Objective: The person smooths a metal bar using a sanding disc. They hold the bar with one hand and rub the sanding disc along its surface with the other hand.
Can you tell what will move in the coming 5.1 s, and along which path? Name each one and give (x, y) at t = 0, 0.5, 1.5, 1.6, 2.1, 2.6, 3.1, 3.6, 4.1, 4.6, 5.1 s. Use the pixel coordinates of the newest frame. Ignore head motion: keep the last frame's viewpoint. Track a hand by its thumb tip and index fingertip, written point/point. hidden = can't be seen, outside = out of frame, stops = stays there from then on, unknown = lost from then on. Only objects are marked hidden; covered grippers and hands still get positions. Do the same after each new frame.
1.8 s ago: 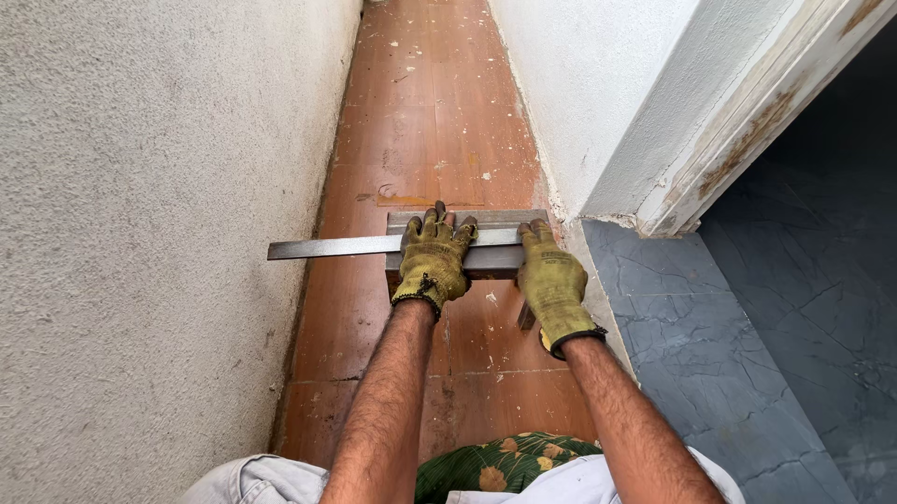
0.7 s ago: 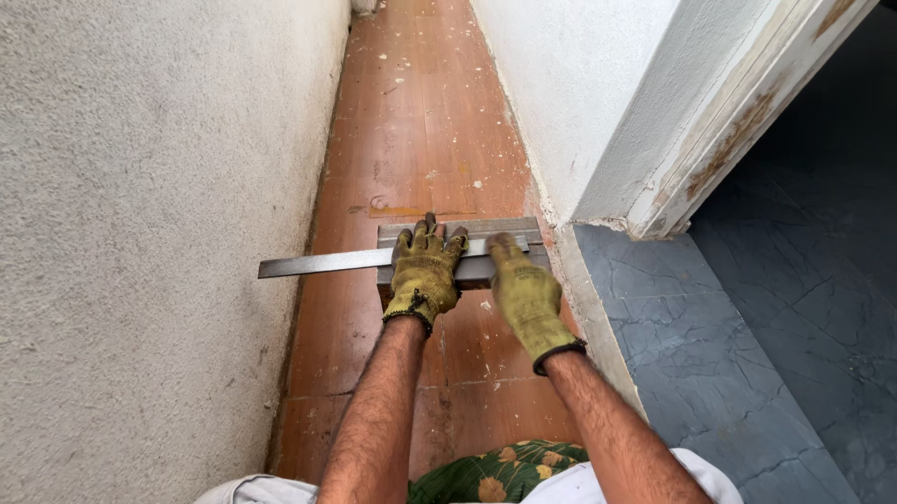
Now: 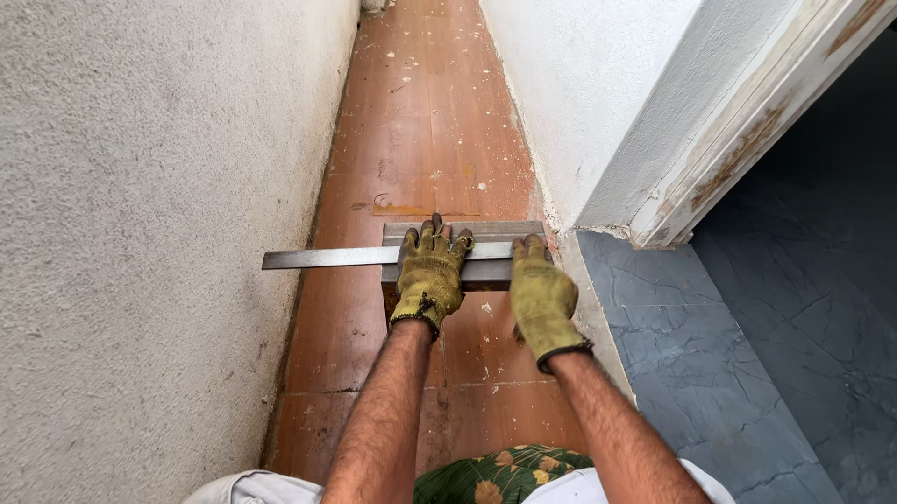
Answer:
flat metal bar: (398, 255) (400, 258) (456, 250) (458, 249) (497, 249) (505, 253) (515, 250) (516, 252) (518, 253) (509, 255) (507, 254)
left hand: (448, 281)/(467, 229) (451, 285)/(469, 233) (365, 228)/(347, 248) (347, 224)/(329, 231) (372, 232)/(376, 259) (372, 233)/(384, 249) (397, 249)/(377, 241) (403, 256)/(381, 253) (397, 252)/(381, 251) (397, 256)/(385, 250) (393, 248)/(385, 253)
right hand: (549, 287)/(526, 242) (518, 281)/(483, 250) (432, 276)/(422, 241) (497, 265)/(488, 235) (473, 273)/(467, 239) (431, 272)/(413, 236) (401, 292)/(399, 243) (435, 284)/(424, 233) (561, 277)/(567, 230) (514, 280)/(506, 229) (471, 297)/(452, 255)

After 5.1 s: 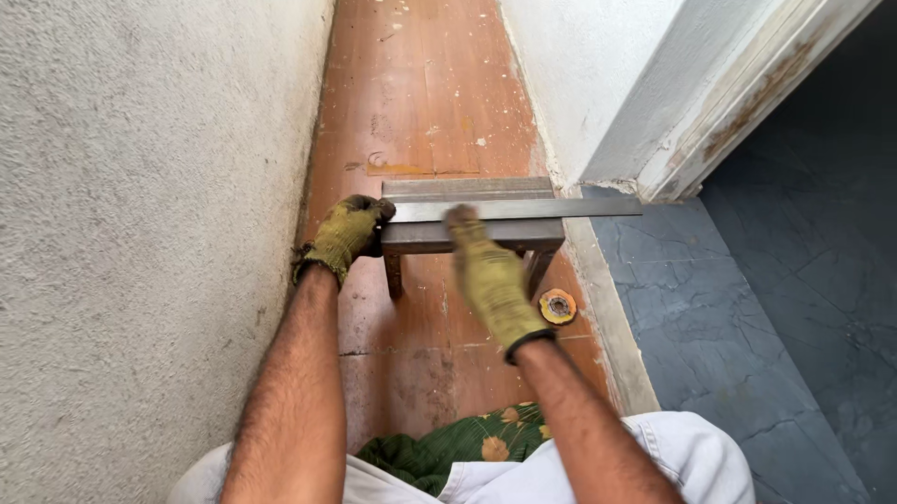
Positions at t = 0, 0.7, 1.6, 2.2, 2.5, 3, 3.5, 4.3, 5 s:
flat metal bar: (510, 210) (492, 209) (486, 214) (504, 210) (502, 211) stops
left hand: (390, 205)/(382, 211) (368, 205)/(372, 209) (351, 202)/(362, 221) (442, 205)/(417, 170) (483, 235)/(452, 188) (483, 256)/(455, 188) (482, 252)/(450, 189) (458, 265)/(451, 187) (458, 265)/(452, 190)
right hand: (473, 255)/(452, 212) (530, 224)/(531, 190) (513, 236)/(523, 188) (504, 238)/(507, 188) (511, 242)/(518, 196) (502, 244)/(494, 196) (495, 244)/(490, 198) (500, 227)/(488, 184) (537, 240)/(540, 200)

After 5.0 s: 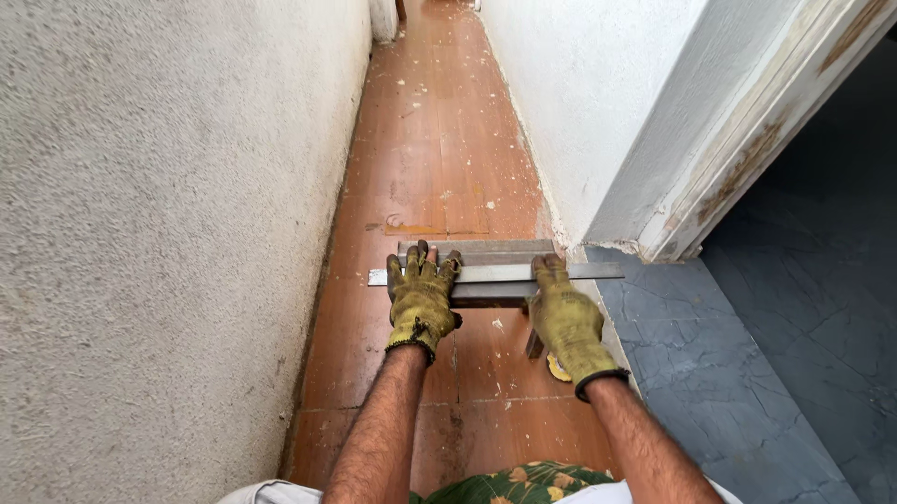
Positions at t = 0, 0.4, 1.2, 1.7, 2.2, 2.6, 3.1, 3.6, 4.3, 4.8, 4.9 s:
flat metal bar: (496, 273) (494, 267) (495, 268) (442, 265) (414, 255) (400, 266) stops
yellow sanding disc: (559, 367) (559, 367) (556, 359) (598, 305) (531, 261) (544, 250) (548, 255) (485, 254) (507, 250) (512, 266) (498, 272)
folded reddish-brown sandpaper: (552, 260) (535, 256) (566, 316) stops
left hand: (461, 322)/(454, 253) (458, 317)/(451, 249) (472, 281)/(452, 248) (402, 268)/(389, 241) (499, 271)/(485, 248) (479, 266)/(468, 249) (478, 274)/(462, 251) (477, 267)/(461, 249) (475, 265)/(457, 241) (479, 318)/(466, 246) (464, 320)/(467, 244)
right hand: (534, 299)/(535, 262) (542, 275)/(525, 250) (559, 394)/(543, 342) (579, 314)/(600, 300) (525, 268)/(533, 243) (537, 235)/(548, 231) (542, 253)/(547, 224) (479, 254)/(486, 230) (495, 268)/(500, 239) (501, 283)/(497, 254) (499, 287)/(495, 258)

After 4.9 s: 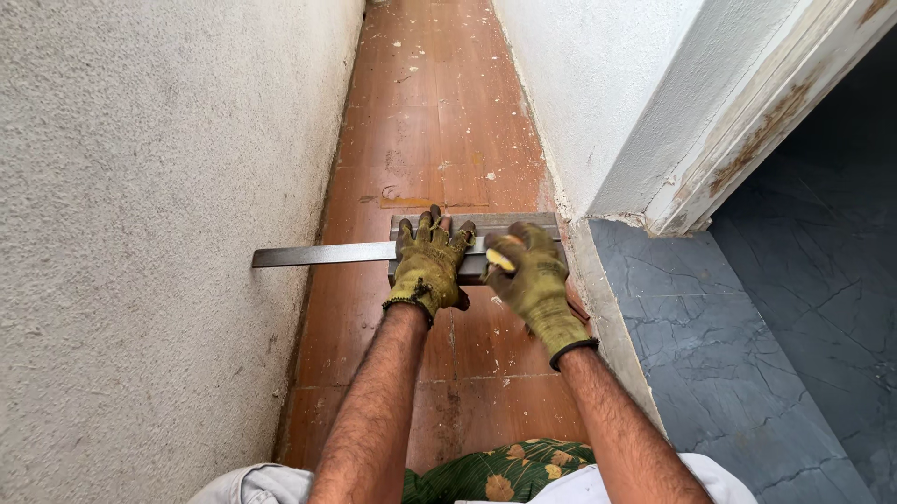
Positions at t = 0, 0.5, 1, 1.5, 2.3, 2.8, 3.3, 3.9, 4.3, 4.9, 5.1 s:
yellow sanding disc: (500, 260) (492, 257) (507, 261) (506, 255) (491, 255) (499, 277) (502, 274) (496, 280) (544, 254) (521, 245) (507, 254)
left hand: (464, 308)/(468, 228) (459, 289)/(473, 225) (453, 290)/(472, 227) stops
right hand: (501, 274)/(497, 243) (494, 266)/(501, 235) (502, 265)/(503, 242) (495, 264)/(497, 240) (488, 268)/(491, 246) (501, 274)/(503, 254) (497, 278)/(500, 260) (499, 279)/(504, 264) (531, 246)/(537, 240) (515, 249)/(519, 231) (485, 265)/(506, 242)

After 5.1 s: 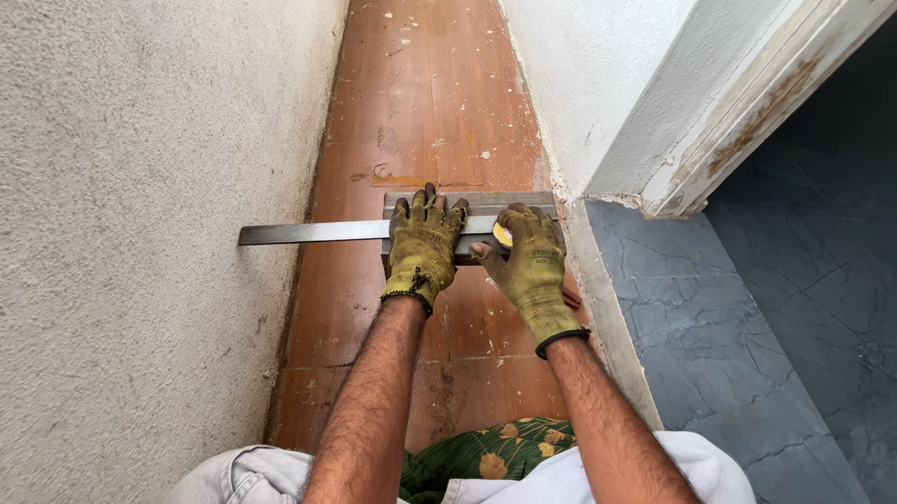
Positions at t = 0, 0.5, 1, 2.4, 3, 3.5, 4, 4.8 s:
yellow sanding disc: (503, 234) (494, 242) (503, 252) (498, 237) (496, 227) (494, 250) (496, 254) (494, 243)
right hand: (481, 245)/(503, 221) (485, 237)/(499, 218) (499, 251)/(503, 234) (494, 238)/(498, 221) (488, 236)/(495, 220) (496, 251)/(500, 236) (492, 259)/(497, 240) (490, 251)/(495, 231)

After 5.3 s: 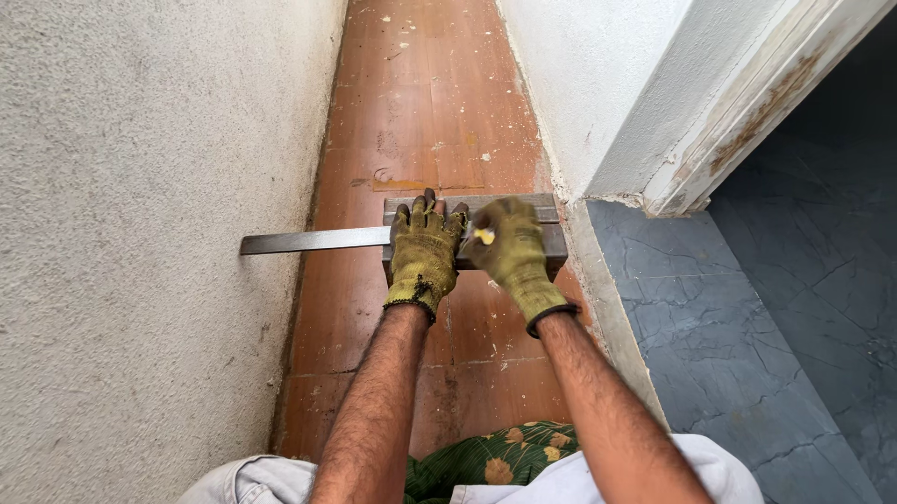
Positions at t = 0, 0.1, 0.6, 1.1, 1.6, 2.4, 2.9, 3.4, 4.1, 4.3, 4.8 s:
yellow sanding disc: (485, 235) (497, 243) (513, 226) (514, 246) (511, 253) (528, 226) (525, 231) (526, 243) (522, 242) (520, 236) (509, 249)
left hand: (450, 272)/(460, 209) (451, 271)/(463, 208) (445, 268)/(459, 207) (445, 272)/(457, 210) (442, 269)/(459, 210) (464, 281)/(458, 212) (482, 245)/(464, 222) (477, 253)/(462, 231) (475, 238)/(457, 217) stops
right hand: (486, 247)/(488, 229) (488, 249)/(490, 233) (499, 248)/(498, 231) (498, 257)/(500, 240) (491, 259)/(492, 245) (521, 232)/(515, 220) (521, 248)/(519, 209) (509, 248)/(511, 227) (509, 252)/(511, 228) stops

